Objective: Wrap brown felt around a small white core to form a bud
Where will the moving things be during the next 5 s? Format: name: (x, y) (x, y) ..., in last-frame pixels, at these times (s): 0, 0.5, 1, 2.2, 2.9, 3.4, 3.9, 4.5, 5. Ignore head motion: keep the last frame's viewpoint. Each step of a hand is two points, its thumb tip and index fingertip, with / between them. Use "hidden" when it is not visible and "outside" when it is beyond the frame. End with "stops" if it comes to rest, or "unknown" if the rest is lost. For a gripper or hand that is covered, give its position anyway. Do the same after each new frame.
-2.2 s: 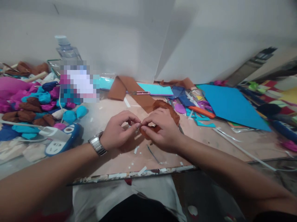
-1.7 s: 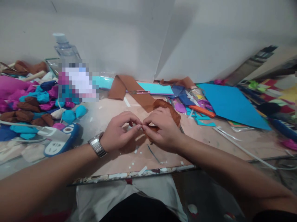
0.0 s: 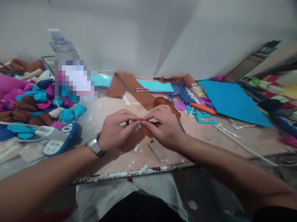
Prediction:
left hand: (141, 122)/(142, 120) (142, 121)/(141, 122) (143, 121)/(143, 124) (142, 123)/(141, 123) (142, 123)/(141, 126) (144, 127)/(144, 127) (142, 127)/(142, 123) (142, 124)/(143, 124) (142, 125)/(143, 126)

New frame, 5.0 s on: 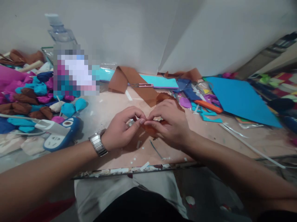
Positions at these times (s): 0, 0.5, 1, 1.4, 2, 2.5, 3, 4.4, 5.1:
left hand: (146, 121)/(146, 122) (144, 118)/(144, 121) (145, 119)/(144, 121) (145, 118)/(144, 121) (146, 122)/(145, 121) (145, 121)/(148, 118) (145, 120)/(144, 121) (143, 115)/(142, 111) (144, 117)/(145, 123)
right hand: (144, 122)/(150, 121) (145, 123)/(149, 123) (146, 121)/(147, 121) (147, 120)/(149, 122) (149, 122)/(151, 123) (149, 119)/(150, 120) (146, 120)/(149, 121) (151, 119)/(152, 120) (151, 118)/(153, 119)

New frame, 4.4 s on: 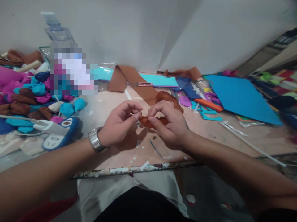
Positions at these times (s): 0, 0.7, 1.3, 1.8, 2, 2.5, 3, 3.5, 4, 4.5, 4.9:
left hand: (142, 115)/(141, 111) (143, 116)/(144, 122) (145, 114)/(143, 119) (147, 117)/(148, 121) (146, 120)/(146, 122) (146, 119)/(143, 126) (148, 128)/(147, 124) (145, 122)/(144, 119) (144, 119)/(144, 121) (145, 116)/(144, 122) (146, 116)/(145, 122)
right hand: (150, 118)/(151, 119) (150, 118)/(152, 119) (152, 117)/(153, 117) (151, 118)/(153, 118) (151, 119)/(153, 119) (150, 119)/(151, 119) (149, 117)/(151, 119) (147, 120)/(148, 120) stops

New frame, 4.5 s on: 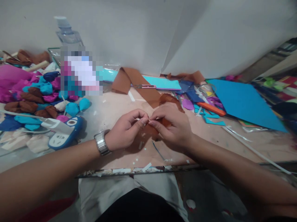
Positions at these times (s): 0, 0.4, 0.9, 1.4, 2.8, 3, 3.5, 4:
left hand: (149, 118)/(148, 124) (150, 118)/(148, 123) (151, 118)/(147, 126) (154, 129)/(148, 132) (149, 118)/(148, 122) (149, 119)/(148, 123) (153, 128)/(148, 129) (149, 128)/(148, 126)

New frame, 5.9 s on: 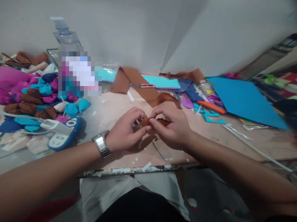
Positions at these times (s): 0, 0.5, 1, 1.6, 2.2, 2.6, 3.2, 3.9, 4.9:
left hand: (151, 127)/(146, 125) (141, 125)/(145, 120) (145, 121)/(146, 122) (145, 125)/(143, 128) (146, 119)/(145, 120) (146, 116)/(145, 122) (149, 118)/(147, 123) (146, 120)/(146, 120) (147, 117)/(146, 121)

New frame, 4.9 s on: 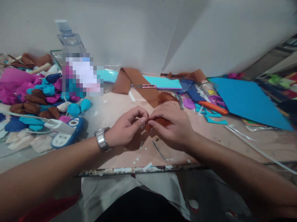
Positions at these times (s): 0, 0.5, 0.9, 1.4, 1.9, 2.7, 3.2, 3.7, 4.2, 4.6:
brown felt strip with curled edge: (153, 125) (154, 123) (156, 122) (154, 123) (152, 123) (149, 121) (151, 124) (152, 126) (148, 122) (148, 125)
left hand: (149, 118)/(147, 121) (150, 119)/(147, 119) (149, 121)/(148, 120) (148, 120)/(148, 122) (152, 129)/(152, 122) (147, 127)/(145, 128) (147, 126)/(142, 131) (148, 125)/(143, 130) (141, 112)/(143, 123) (148, 115)/(146, 125)

